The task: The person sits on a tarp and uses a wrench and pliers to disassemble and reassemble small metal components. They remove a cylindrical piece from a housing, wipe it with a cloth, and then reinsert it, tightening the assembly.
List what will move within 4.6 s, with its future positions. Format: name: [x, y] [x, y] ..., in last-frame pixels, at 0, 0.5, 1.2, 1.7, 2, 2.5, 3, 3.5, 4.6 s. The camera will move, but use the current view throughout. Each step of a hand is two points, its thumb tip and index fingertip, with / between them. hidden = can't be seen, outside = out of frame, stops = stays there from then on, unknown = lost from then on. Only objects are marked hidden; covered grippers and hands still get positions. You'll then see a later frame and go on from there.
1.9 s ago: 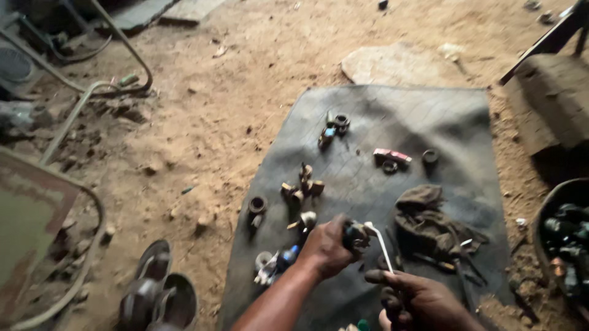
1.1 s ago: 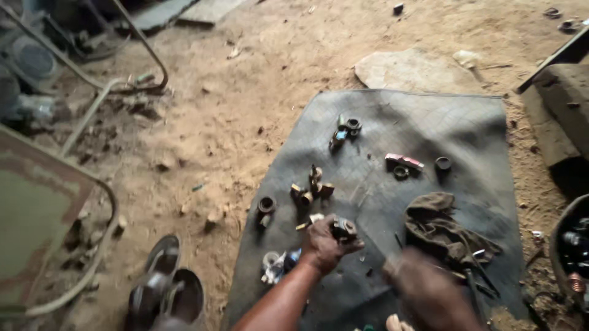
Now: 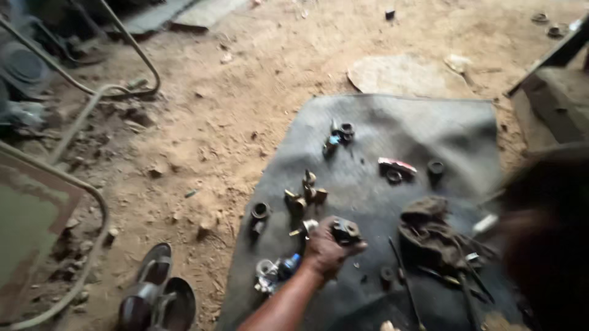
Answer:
metal pump housing with mounting flange: [345, 232] [351, 234] [351, 233] [348, 233] [351, 231] [353, 235] [357, 237] [361, 246] [348, 261]
long offset ring wrench: [488, 222] [511, 207] [388, 262] [387, 266] [539, 208] [441, 226] [397, 284] [395, 289] [407, 282]
left hand: [366, 247]/[353, 232] [372, 250]/[357, 235] [364, 251]/[352, 234] [364, 251]/[348, 234] [368, 246]/[349, 227] [367, 251]/[349, 230] [366, 239]/[355, 231] [361, 247]/[352, 238] [344, 279]/[338, 260]
right hand: [408, 275]/[409, 267] [409, 285]/[410, 276] [407, 296]/[406, 285] [406, 291]/[405, 279] [377, 309]/[387, 293] [441, 244]/[431, 246] [402, 282]/[396, 304] [394, 292]/[389, 308] [404, 292]/[404, 291]

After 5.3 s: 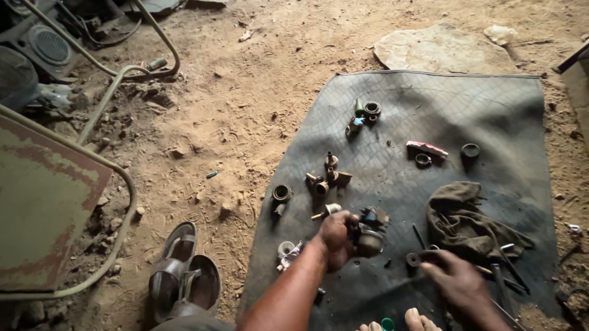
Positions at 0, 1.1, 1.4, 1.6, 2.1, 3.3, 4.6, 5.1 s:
metal pump housing with mounting flange: [368, 234] [355, 229] [372, 241] [365, 237] stops
long offset ring wrench: [469, 285] [478, 295] stops
domed metal cap with brass tube: [331, 211] [331, 211] [331, 211] [332, 211] [331, 212] [326, 214] [375, 218] [384, 219]
left hand: [355, 215]/[371, 218] [354, 217]/[357, 221] [368, 233]/[364, 227] [337, 220]/[330, 219] [334, 222]/[323, 225] [336, 225]/[317, 210] [371, 215]/[362, 215] [380, 219]/[370, 210]
right hand: [420, 265]/[424, 258] [431, 271]/[430, 269] [418, 273]/[418, 271] [426, 275]/[424, 273] [416, 276]/[417, 276] [408, 277]/[408, 274] [382, 238]/[376, 244] [385, 238]/[376, 248]

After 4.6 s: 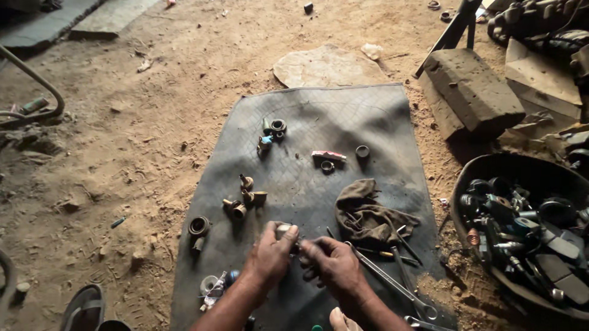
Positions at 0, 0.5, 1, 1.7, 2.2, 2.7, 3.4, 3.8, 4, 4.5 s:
metal pump housing with mounting flange: [291, 251] [291, 251] [291, 251] [291, 251] [291, 251] [291, 251] [292, 245] [289, 239] [302, 247] [300, 242]
domed metal cap with brass tube: [286, 233] [292, 232] [293, 234] [295, 230] [295, 230] [254, 232] [250, 239] stops
small metal bolt: hidden hidden hidden [313, 250] [322, 248] [343, 255] [333, 252] [318, 240] [317, 246] [320, 245]
left hand: [293, 228]/[288, 230] [301, 230]/[293, 223] [303, 231]/[295, 222] [306, 229]/[300, 217] [306, 229]/[298, 218] [263, 237]/[252, 220] [306, 255]/[292, 244] [303, 249]/[291, 234] [312, 255]/[304, 238] [307, 248]/[301, 232]
right hand: [307, 248]/[304, 255] [310, 248]/[304, 259] [315, 243]/[303, 261] [321, 249]/[317, 244] [323, 249]/[325, 245] [344, 255]/[346, 252] [335, 251]/[334, 249] [322, 246]/[322, 237] [321, 245]/[320, 239] [324, 249]/[323, 245]

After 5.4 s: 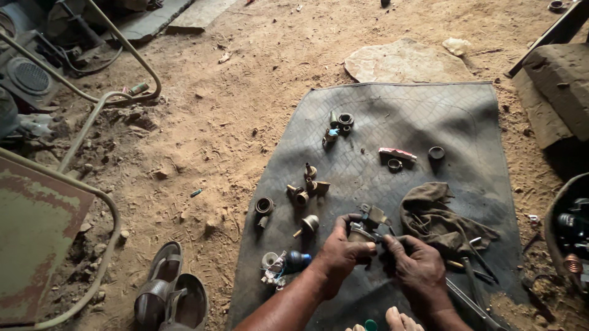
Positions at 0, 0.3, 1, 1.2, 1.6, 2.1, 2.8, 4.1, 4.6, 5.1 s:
metal pump housing with mounting flange: [364, 230] [365, 229] [364, 229] [365, 229] [365, 229] [365, 230] [334, 224] [339, 224] [353, 246] [354, 248]
thin screwdriver with yellow band: [454, 264] [454, 264] [454, 264] [454, 264] [454, 264] [454, 264] hidden [355, 243] [362, 261] [369, 279]
left hand: [373, 247]/[364, 221] [371, 246]/[363, 220] [371, 246]/[363, 220] [370, 245]/[364, 219] [370, 244]/[363, 220] [362, 240]/[358, 221] [335, 215]/[338, 220] [345, 222]/[344, 220] [356, 260]/[346, 239] [362, 256]/[346, 242]
right hand: [388, 237]/[382, 248] [381, 241]/[381, 253] [380, 243]/[379, 250] [383, 238]/[383, 255] [379, 242]/[378, 247] [387, 232]/[378, 252] [448, 255]/[453, 250] [366, 248]/[370, 250] [362, 269]/[366, 267] [454, 299]/[468, 289]

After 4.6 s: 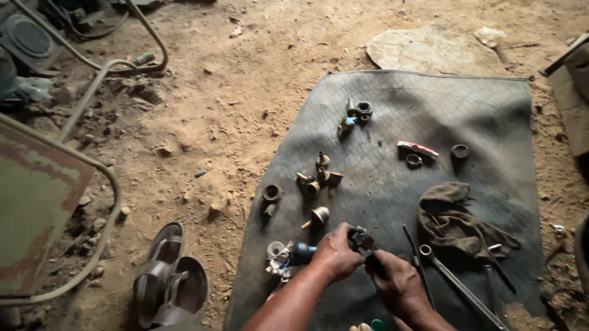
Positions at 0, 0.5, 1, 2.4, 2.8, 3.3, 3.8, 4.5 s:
metal pump housing with mounting flange: [360, 241] [361, 243] [372, 241] [372, 242] [375, 240] [335, 179] [371, 208] [363, 193]
long offset ring wrench: [464, 291] [456, 289] [416, 266] [416, 284] [417, 263] [435, 233] [428, 239] [476, 243]
thin screwdriver with yellow band: [373, 260] [378, 280] [381, 278] [381, 280] [387, 274] [355, 221] [394, 254] [458, 279]
left hand: [363, 255]/[353, 233] [369, 252]/[352, 236] [375, 248]/[367, 238] [375, 253]/[366, 242] [372, 239]/[367, 234] [348, 182]/[338, 170] [394, 226]/[377, 206] [377, 211]/[358, 192]
right hand: [368, 265]/[372, 263] [457, 302]/[473, 293] [417, 281]/[410, 252] [419, 295]/[422, 265] [411, 279]/[411, 260] [424, 246]/[430, 204] [407, 250]/[403, 248] [440, 243]/[436, 238]

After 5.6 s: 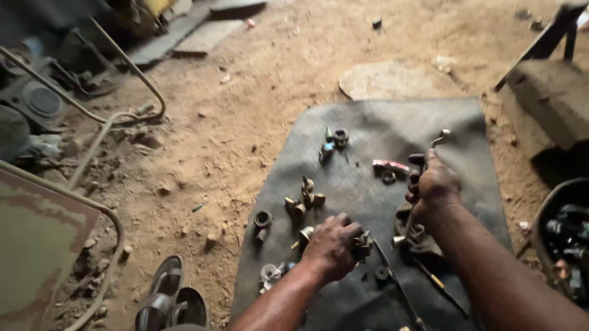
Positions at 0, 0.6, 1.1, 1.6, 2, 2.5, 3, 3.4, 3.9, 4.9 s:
metal pump housing with mounting flange: [361, 245] [389, 251] [390, 246] [388, 255] [370, 236] [343, 210] [390, 238] [378, 236] [366, 234] [377, 239]
long offset ring wrench: [420, 187] [428, 213] [438, 194] [419, 192] [331, 218] [435, 164] [428, 198] [365, 196] [457, 185] [422, 172]
left hand: [362, 250]/[362, 237] [387, 255]/[387, 244] [384, 254]/[385, 241] [380, 265]/[382, 251] [380, 252]/[382, 244] [362, 212]/[357, 209] [403, 261]/[408, 249] [393, 249]/[388, 258] [371, 239]/[365, 233] [382, 243]/[368, 237]
right hand: [433, 152]/[419, 161] [449, 177]/[433, 184] [455, 161]/[445, 170] [418, 157]/[418, 173] [323, 230]/[330, 231] [487, 141]/[440, 135] [444, 155]/[430, 164] [343, 192]/[359, 204] [503, 144]/[463, 159] [422, 141]/[399, 157]

